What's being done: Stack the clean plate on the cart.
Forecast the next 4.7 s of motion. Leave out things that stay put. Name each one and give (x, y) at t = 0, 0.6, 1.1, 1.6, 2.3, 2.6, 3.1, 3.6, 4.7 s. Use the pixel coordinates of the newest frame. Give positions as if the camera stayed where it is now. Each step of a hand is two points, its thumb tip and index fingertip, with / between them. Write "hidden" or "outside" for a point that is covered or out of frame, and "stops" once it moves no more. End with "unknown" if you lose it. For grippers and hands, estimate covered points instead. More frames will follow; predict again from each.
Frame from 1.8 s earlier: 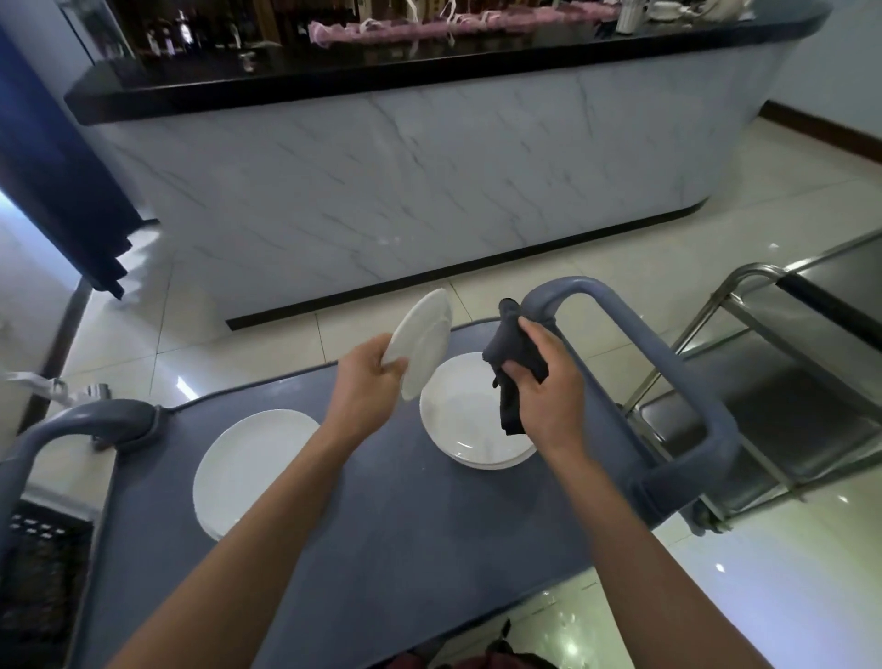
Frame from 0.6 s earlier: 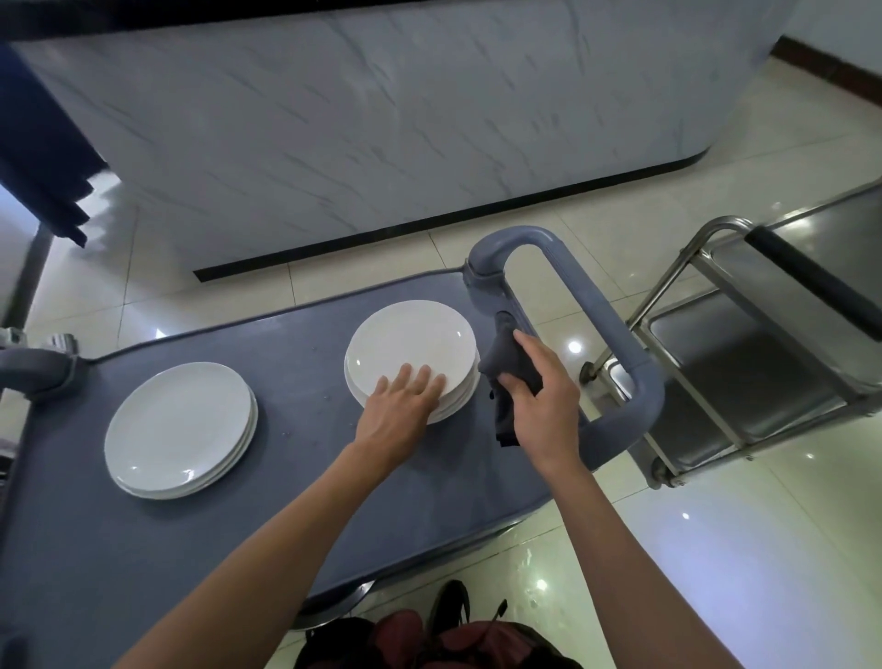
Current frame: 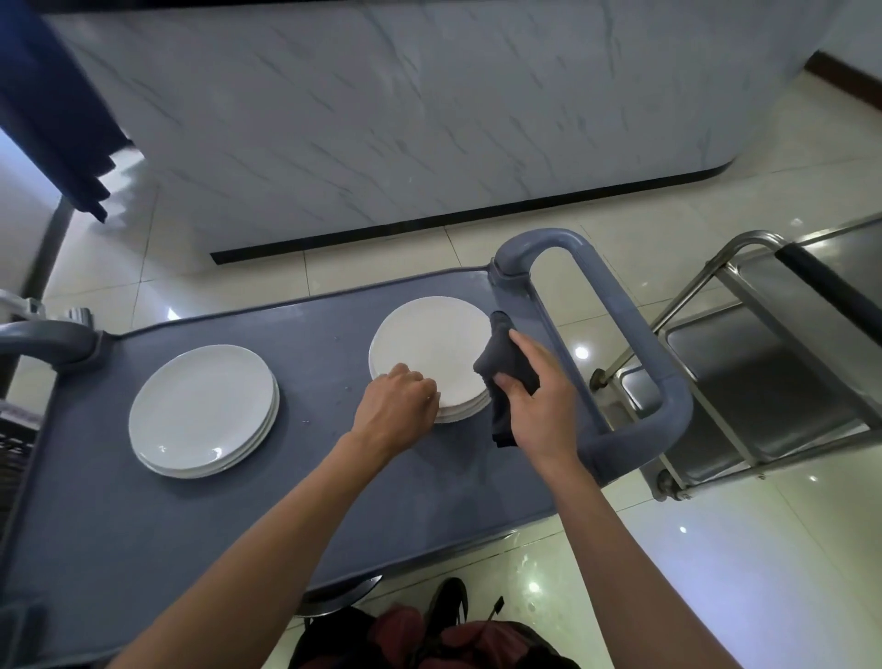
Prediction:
dark gray cloth: (503, 370) (306, 361) (190, 381) (181, 396) (184, 403) (181, 408) (176, 409) (144, 353) (180, 345)
white round plate: (201, 407) (201, 407) (201, 407) (201, 407) (199, 408) (193, 412) (192, 413) (207, 380) (159, 321)
left hand: (430, 391)/(419, 407) (239, 401)/(245, 384) (120, 423)/(122, 425) (140, 410)/(130, 407) (126, 414)/(118, 413) (132, 447)/(141, 409) (134, 467)/(140, 402) (133, 442)/(140, 364) (107, 393)/(99, 340)
right hand: (500, 376)/(512, 331) (307, 372)/(305, 325) (199, 391)/(186, 351) (188, 418)/(175, 383) (187, 430)/(185, 392) (183, 431)/(182, 395) (180, 437)/(169, 403) (138, 376)/(123, 339) (164, 374)/(170, 331)

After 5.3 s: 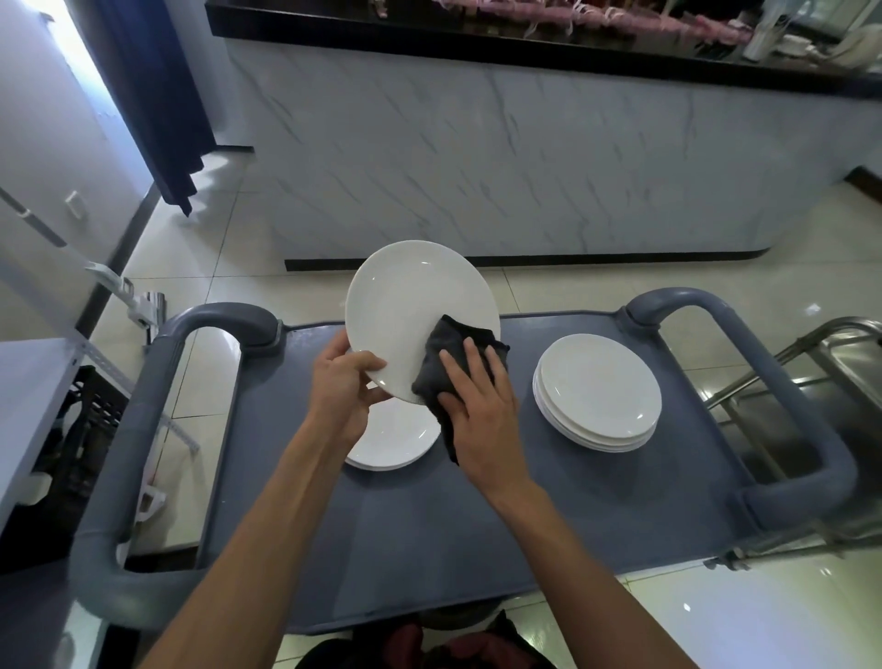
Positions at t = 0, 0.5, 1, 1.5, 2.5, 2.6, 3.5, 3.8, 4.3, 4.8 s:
dark gray cloth: (455, 363) (496, 334) (478, 320) (449, 345) (462, 328) (459, 342) (458, 361) (474, 345) (492, 340) (478, 342)
white round plate: (422, 321) (440, 347) (463, 383) (458, 381) (429, 345) (428, 341) (420, 337) (422, 338) (432, 361) (433, 387)
left hand: (381, 368)/(385, 330) (395, 386)/(407, 344) (412, 406)/(431, 364) (408, 411)/(427, 359) (385, 388)/(392, 337) (385, 385)/(390, 334) (378, 377)/(381, 337) (380, 377)/(386, 341) (388, 376)/(398, 344) (401, 368)/(441, 337)
right hand: (447, 391)/(445, 351) (495, 346)/(508, 307) (475, 330)/(479, 289) (430, 380)/(421, 336) (442, 349)/(441, 307) (437, 367)/(435, 323) (432, 389)/(432, 347) (466, 359)/(479, 318) (490, 344)/(517, 300) (481, 351)/(486, 304)

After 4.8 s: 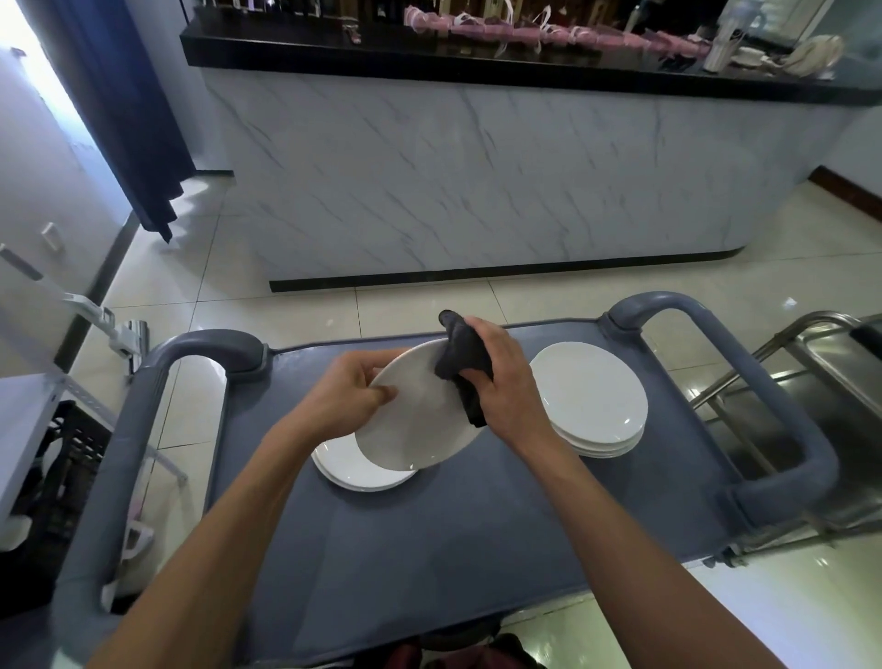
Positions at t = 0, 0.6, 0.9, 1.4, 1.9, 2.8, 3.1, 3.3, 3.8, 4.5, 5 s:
dark gray cloth: (464, 359) (497, 375) (529, 368) (550, 376) (587, 408) (566, 402) (563, 393) (570, 381) (585, 359) (574, 353) (563, 358)
white round plate: (422, 406) (464, 403) (491, 391) (517, 385) (514, 387) (526, 373) (533, 368) (541, 364) (572, 381) (584, 402) (576, 401)
left hand: (389, 388)/(426, 356) (434, 387)/(467, 379) (442, 377)/(453, 376) (487, 379)/(496, 393) (502, 399)/(500, 389) (517, 404)/(511, 386) (521, 402)/(521, 383) (533, 400)/(526, 375) (566, 421)/(555, 400) (575, 428)/(567, 406) (569, 425)/(559, 402)
right hand: (467, 368)/(469, 321) (507, 391)/(500, 352) (541, 380)/(536, 345) (564, 385)/(561, 357) (594, 414)/(592, 384) (569, 416)/(554, 375) (571, 396)/(568, 360) (575, 381)/(579, 347) (591, 347)/(589, 313) (576, 366)/(552, 328) (560, 364)/(541, 327)

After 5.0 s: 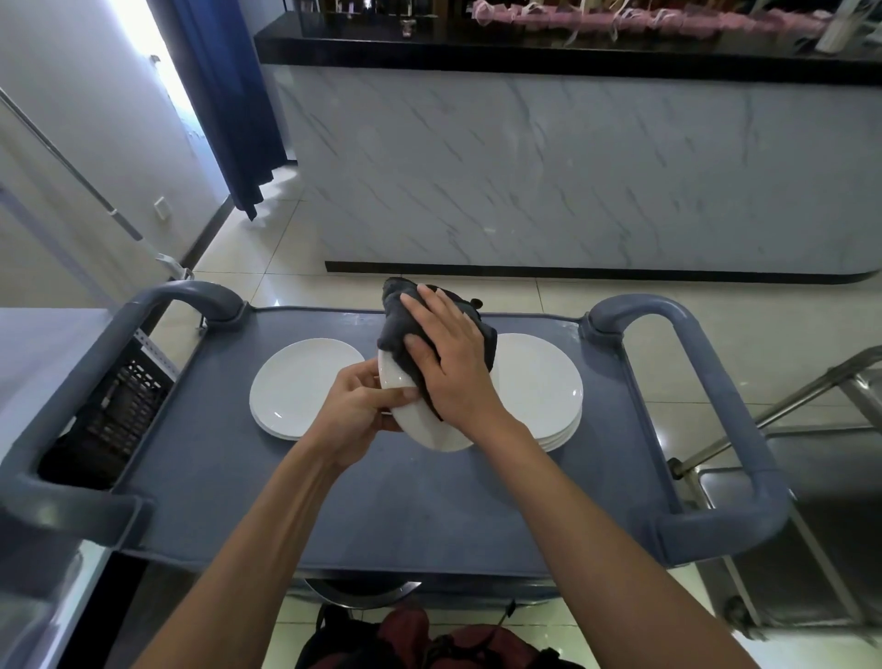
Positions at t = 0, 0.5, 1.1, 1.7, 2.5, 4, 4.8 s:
dark gray cloth: (423, 327) (434, 316) (416, 305) (361, 312) (391, 318) (542, 328) (629, 393)
white round plate: (436, 374) (419, 363) (374, 313) (359, 299) (338, 297) (454, 295) (519, 365)
left hand: (418, 394)/(421, 373) (394, 394)/(402, 372) (343, 342)/(353, 321) (319, 318)/(332, 299) (284, 314)/(305, 299) (414, 313)/(428, 312) (493, 404)/(528, 388)
right hand: (414, 331)/(407, 294) (438, 306)/(441, 276) (411, 311)/(433, 276) (333, 331)/(359, 297) (384, 316)/(413, 288) (535, 328)/(566, 292) (623, 394)/(651, 360)

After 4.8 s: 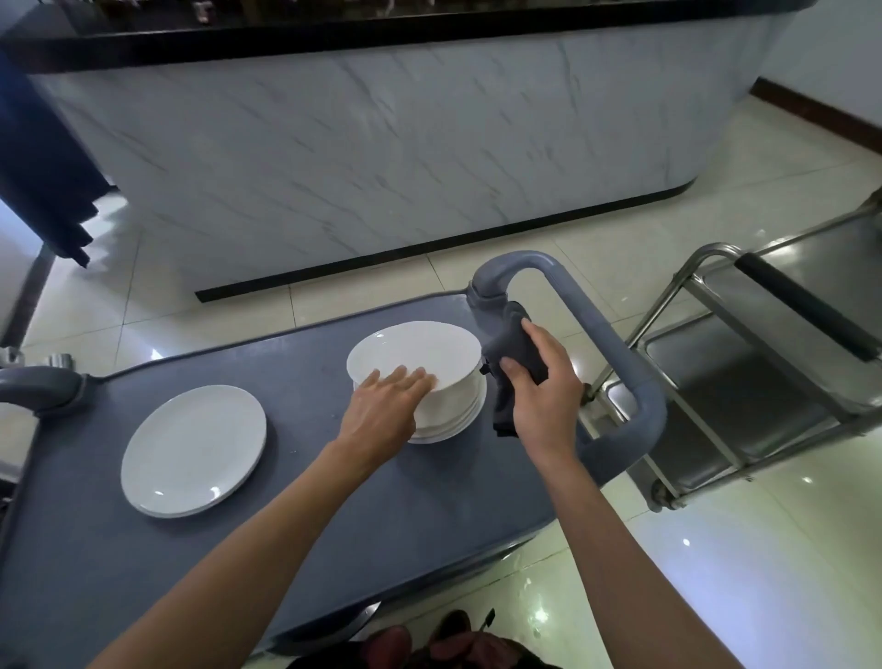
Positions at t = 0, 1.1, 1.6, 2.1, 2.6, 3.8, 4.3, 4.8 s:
dark gray cloth: (513, 359) (482, 369) (333, 375) (184, 415) (174, 434) (178, 450) (180, 456) (161, 410)
white round plate: (413, 357) (426, 377) stops
white round plate: (194, 448) (194, 448) (194, 448) (194, 448) (194, 448) (197, 452) (200, 459) (214, 427)
left hand: (397, 406)/(426, 379) (416, 422)/(400, 436) (273, 434)/(272, 451) (120, 477)/(125, 462) (130, 461)/(124, 460) (126, 493)/(143, 451) (136, 517)/(150, 456) (133, 491)/(150, 417)
right hand: (507, 361)/(523, 322) (480, 374)/(489, 332) (331, 385)/(333, 341) (192, 425)/(180, 385) (184, 460)/(165, 425) (174, 476)/(167, 444) (176, 485)/(160, 453) (152, 433)/(141, 395)

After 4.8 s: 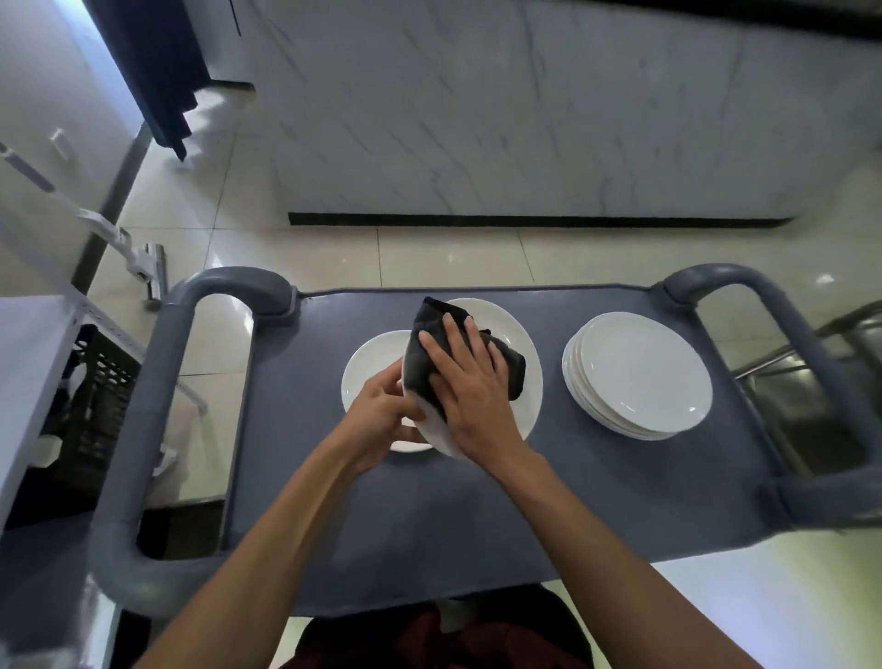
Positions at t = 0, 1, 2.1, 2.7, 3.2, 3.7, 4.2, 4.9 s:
dark gray cloth: (446, 352) (493, 310) (458, 383) (520, 330) (499, 307) (466, 323) (478, 308) (500, 337)
white round plate: (473, 378) (444, 342) (436, 329) (459, 351) (480, 383) (490, 391) (486, 385) (453, 328)
left hand: (416, 424)/(443, 358) (402, 393)/(410, 347) (395, 378)/(403, 342) (415, 396)/(423, 361) (428, 410)/(451, 373) (433, 414)/(458, 371) (433, 413)/(457, 367) (418, 380)/(421, 332)
right hand: (438, 373)/(426, 332) (476, 327)/(474, 288) (444, 407)/(436, 363) (519, 346)/(526, 304) (498, 317)/(495, 273) (449, 348)/(430, 308) (465, 326)/(451, 284) (495, 355)/(504, 315)

